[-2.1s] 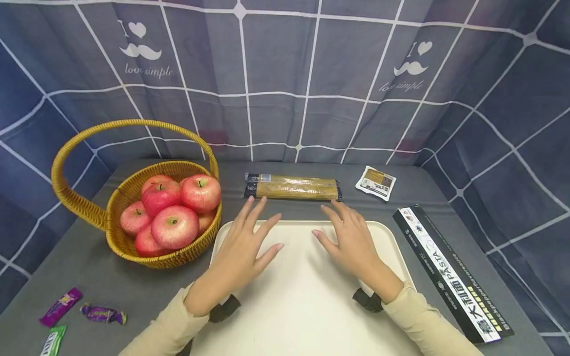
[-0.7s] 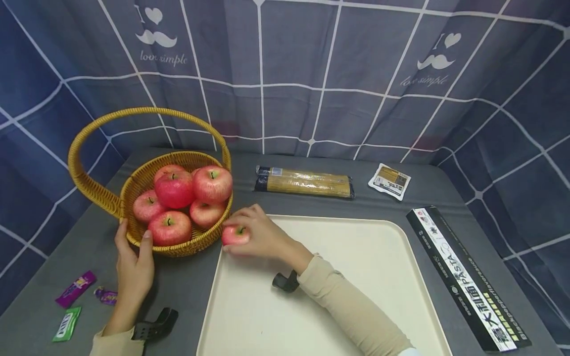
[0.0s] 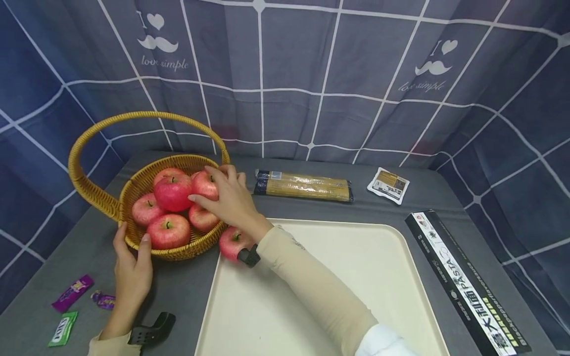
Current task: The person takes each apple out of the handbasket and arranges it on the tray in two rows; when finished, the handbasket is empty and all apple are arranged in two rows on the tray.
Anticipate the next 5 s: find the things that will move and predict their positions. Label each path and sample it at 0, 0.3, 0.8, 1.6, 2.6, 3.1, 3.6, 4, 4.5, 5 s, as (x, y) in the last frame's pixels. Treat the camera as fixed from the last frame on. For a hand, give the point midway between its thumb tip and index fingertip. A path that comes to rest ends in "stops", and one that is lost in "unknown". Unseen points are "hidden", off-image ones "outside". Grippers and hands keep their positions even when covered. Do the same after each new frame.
red apple: (207, 186) (221, 193) (297, 233) (291, 239) stops
red apple: (175, 192) (175, 192) (175, 192) (175, 192) (189, 200) (347, 223) (356, 240) stops
right hand: (194, 182) (211, 191) (283, 237) (211, 199) (176, 202) (336, 229) (344, 240) (288, 202) (188, 201) (185, 214)

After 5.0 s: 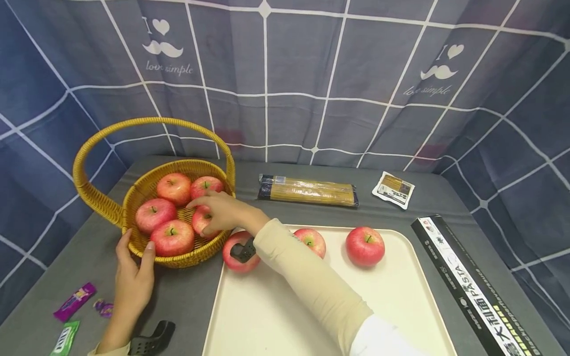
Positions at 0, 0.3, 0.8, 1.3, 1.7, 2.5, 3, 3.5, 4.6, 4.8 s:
red apple: (207, 222) (210, 210) (320, 194) (416, 247) (407, 252) stops
red apple: (173, 238) (173, 238) (173, 238) (173, 238) (173, 238) (173, 238) (173, 238) (173, 238) (228, 288) (239, 320)
right hand: (190, 220) (195, 209) (313, 198) (409, 245) (401, 252) (354, 247) (330, 239) (194, 229) (208, 295) (222, 331)

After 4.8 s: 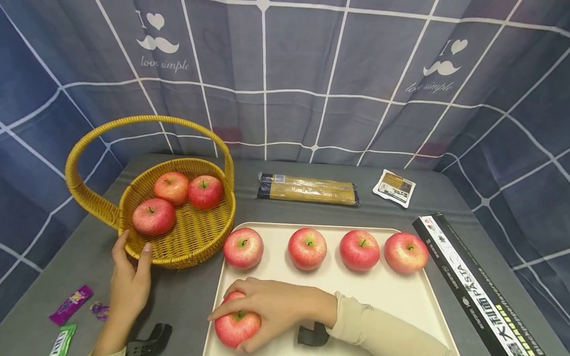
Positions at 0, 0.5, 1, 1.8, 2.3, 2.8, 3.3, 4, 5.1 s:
red apple: (206, 192) (206, 192) (203, 193) (194, 223) (192, 224) (235, 248) (315, 320) (305, 342) (305, 342)
right hand: (221, 334) (200, 250) (184, 174) (183, 220) (175, 224) (223, 250) (310, 334) (285, 265) (152, 216)

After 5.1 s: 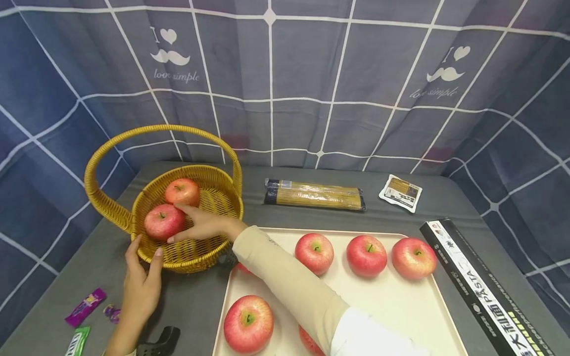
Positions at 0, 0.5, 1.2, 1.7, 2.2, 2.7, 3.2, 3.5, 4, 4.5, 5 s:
red apple: (165, 222) (164, 225) (174, 243) (185, 227) (325, 260) (390, 331) (394, 324) stops
red apple: (183, 194) (183, 194) (183, 194) (183, 194) (183, 194) (183, 194) (183, 194) (183, 194) (183, 194) (180, 197) (162, 220)
right hand: (163, 220) (161, 226) (159, 248) (167, 227) (308, 266) (375, 337) (366, 285) (284, 228) (183, 180) (178, 180) (163, 205)

